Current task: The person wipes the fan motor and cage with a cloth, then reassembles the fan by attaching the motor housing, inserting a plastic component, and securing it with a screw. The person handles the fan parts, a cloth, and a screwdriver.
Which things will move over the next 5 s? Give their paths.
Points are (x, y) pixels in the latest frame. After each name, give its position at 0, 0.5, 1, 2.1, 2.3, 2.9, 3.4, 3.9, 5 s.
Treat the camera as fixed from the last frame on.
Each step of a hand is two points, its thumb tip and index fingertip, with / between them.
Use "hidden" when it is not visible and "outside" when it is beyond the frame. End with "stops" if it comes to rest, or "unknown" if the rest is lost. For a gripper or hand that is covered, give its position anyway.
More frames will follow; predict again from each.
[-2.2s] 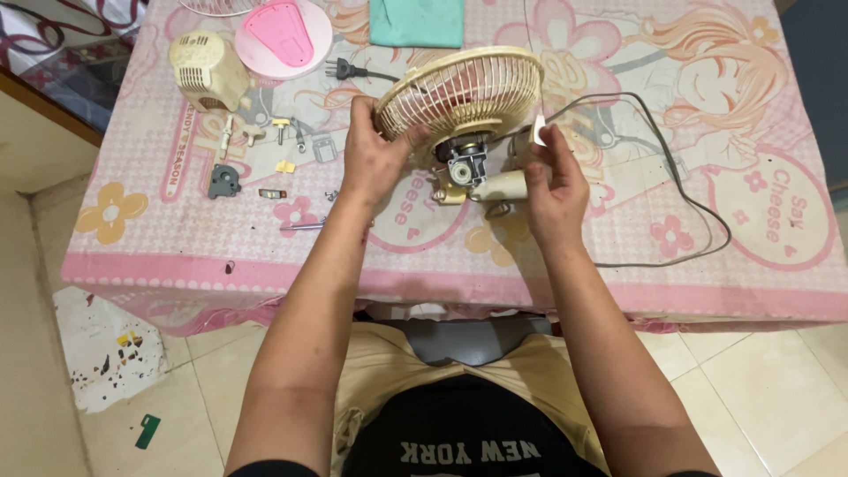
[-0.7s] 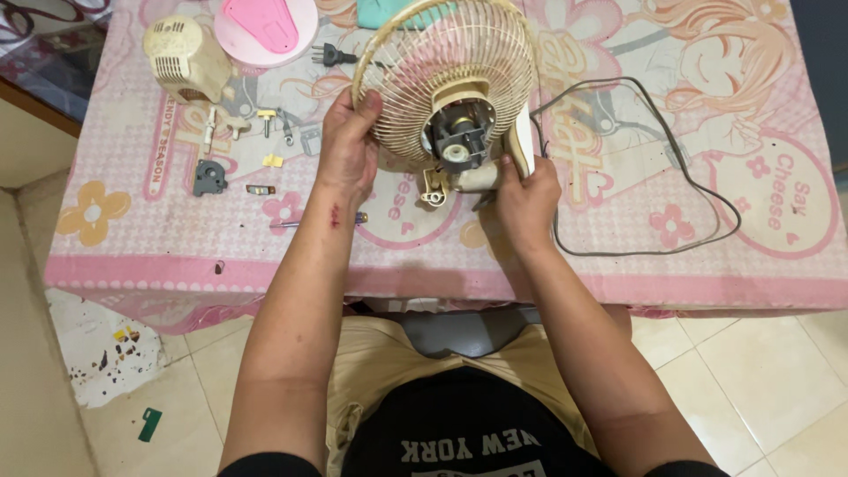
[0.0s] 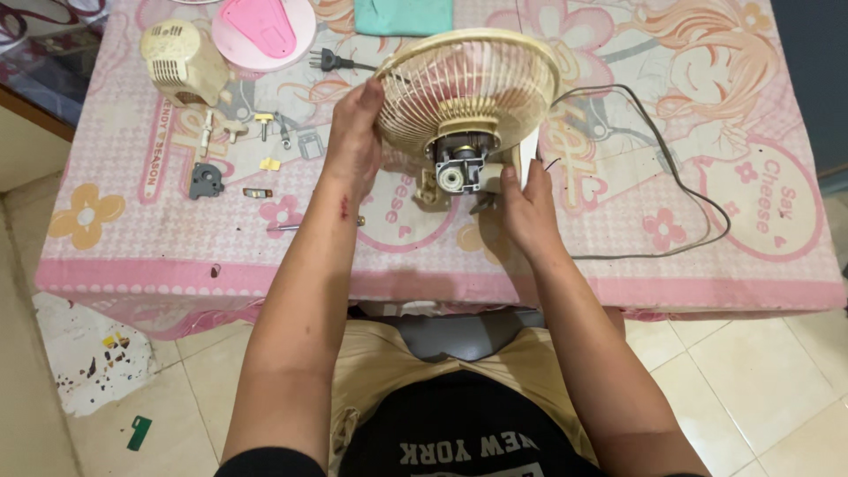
left hand: (375, 86)/(402, 83) (394, 62)/(397, 63) (391, 60)/(395, 75) (413, 64)/(381, 26) (423, 68)/(370, 21) (456, 136)/(441, 113) (450, 140)/(439, 116) (457, 149)/(448, 121) (464, 150)/(449, 124)
right hand: (506, 171)/(517, 161) (508, 177)/(517, 166) (517, 153)/(549, 118) (513, 167)/(519, 145) (513, 156)/(519, 134) (485, 152)/(488, 141) (485, 145)/(488, 136) (491, 149)/(494, 141) (481, 133)/(561, 58)

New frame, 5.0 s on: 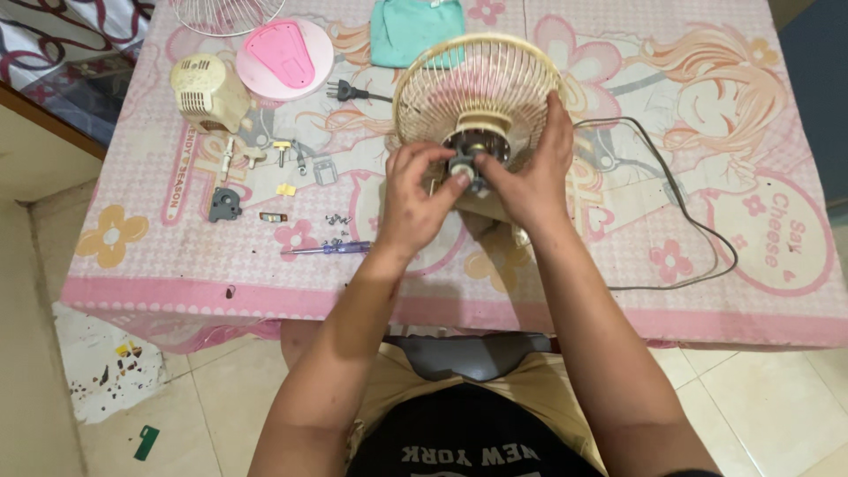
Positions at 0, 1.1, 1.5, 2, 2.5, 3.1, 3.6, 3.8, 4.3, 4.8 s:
left hand: (465, 178)/(450, 154) (446, 181)/(437, 159) (431, 172)/(425, 152) (418, 183)/(413, 166) (453, 183)/(442, 175) (448, 195)/(427, 153) (450, 186)/(422, 157) (460, 190)/(428, 161) (455, 172)/(420, 152) (452, 167)/(417, 148)
right hand: (482, 160)/(558, 92) (481, 213)/(546, 134) (500, 196)/(540, 151) (492, 198)/(529, 147) (485, 200)/(518, 153) (479, 197)/(520, 150) (492, 194)/(522, 149) (495, 191)/(525, 149) (497, 194)/(529, 147) (435, 227)/(434, 198)

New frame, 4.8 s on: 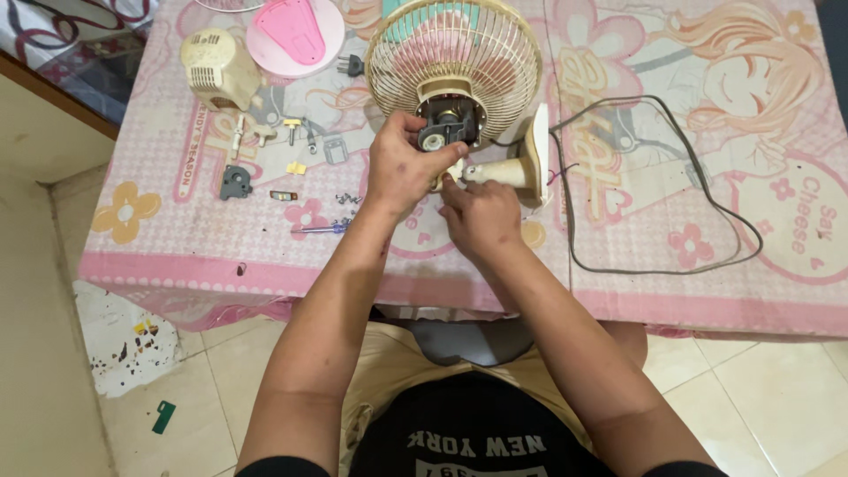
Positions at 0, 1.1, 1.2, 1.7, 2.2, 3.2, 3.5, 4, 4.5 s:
left hand: (461, 146)/(426, 127) (430, 146)/(404, 132) (434, 148)/(407, 132) (467, 170)/(437, 138) (479, 186)/(443, 150) (485, 166)/(442, 142) (466, 159)/(429, 145) (486, 182)/(444, 154) (482, 194)/(439, 157)
right hand: (444, 209)/(443, 180) (469, 196)/(465, 189) (470, 194)/(464, 184) (459, 203)/(462, 180) (471, 192)/(475, 188) (451, 198)/(458, 196) (455, 197)/(455, 184) (481, 196)/(484, 185) (491, 180)/(494, 163)

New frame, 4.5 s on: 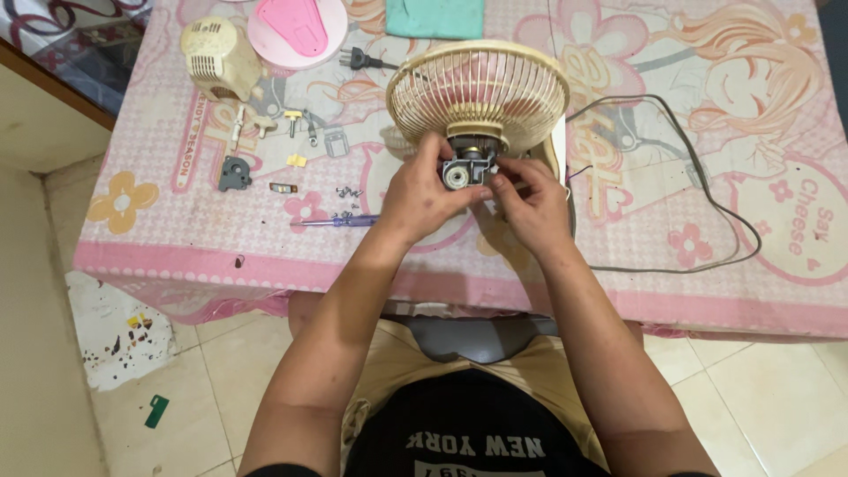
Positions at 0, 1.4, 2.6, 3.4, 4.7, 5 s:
left hand: (487, 194)/(444, 156) (470, 183)/(432, 157) (449, 157)/(429, 142) (449, 169)/(431, 151) (460, 155)/(436, 146) (477, 163)/(447, 149)
right hand: (495, 180)/(499, 162) (489, 177)/(492, 164) (461, 212)/(471, 208) (457, 208)/(485, 189) (474, 210)/(470, 191) (472, 211)/(470, 194)

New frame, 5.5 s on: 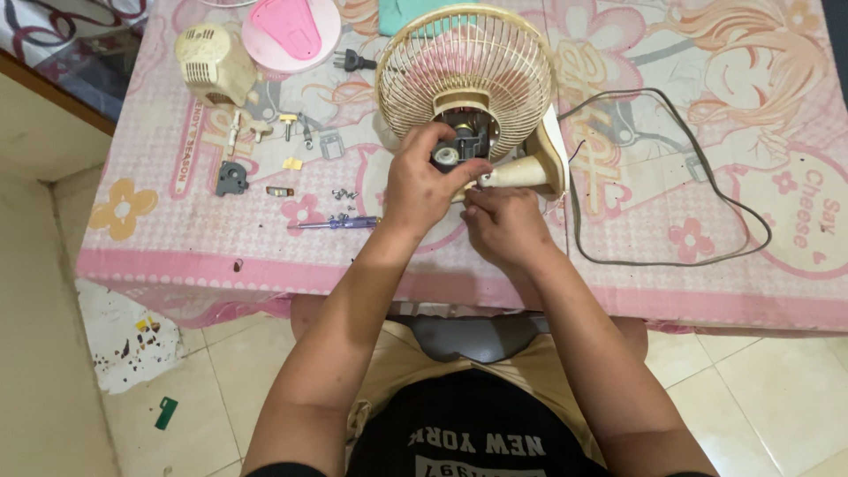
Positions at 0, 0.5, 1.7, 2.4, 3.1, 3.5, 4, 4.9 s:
left hand: (489, 168)/(453, 138) (485, 162)/(456, 134) (493, 164)/(466, 129) (485, 168)/(456, 127) (473, 176)/(441, 137) (460, 171)/(443, 133) (495, 172)/(487, 125) (489, 183)/(455, 121)
right hand: (469, 213)/(468, 203) (491, 170)/(495, 151) (538, 160)/(553, 140) (530, 161)/(554, 136) (509, 169)/(528, 139) (504, 154)/(535, 110) (537, 139)/(577, 103) (527, 160)/(570, 123)

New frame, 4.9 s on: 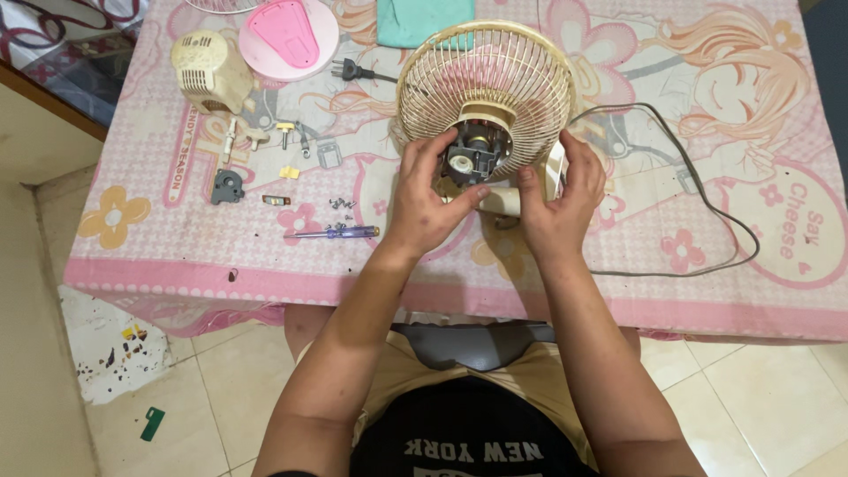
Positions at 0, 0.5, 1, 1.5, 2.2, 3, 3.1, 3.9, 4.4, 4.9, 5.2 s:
left hand: (486, 192)/(452, 131) (461, 194)/(424, 141) (377, 232)/(357, 208) (261, 197)/(244, 187) (237, 163)/(227, 164) (420, 169)/(415, 151) (448, 158)/(443, 143) (467, 146)/(470, 130) (474, 150)/(473, 135) (467, 145)/(473, 131) (468, 147)/(467, 139)
right hand: (522, 169)/(564, 134) (508, 199)/(527, 175) (423, 241)/(423, 230) (304, 192)/(294, 176) (245, 159)/(230, 146) (441, 131)/(443, 107) (465, 128)/(465, 100) (480, 124)/(478, 113) (479, 133)/(478, 123) (484, 152)/(481, 139) (484, 157)/(480, 146)

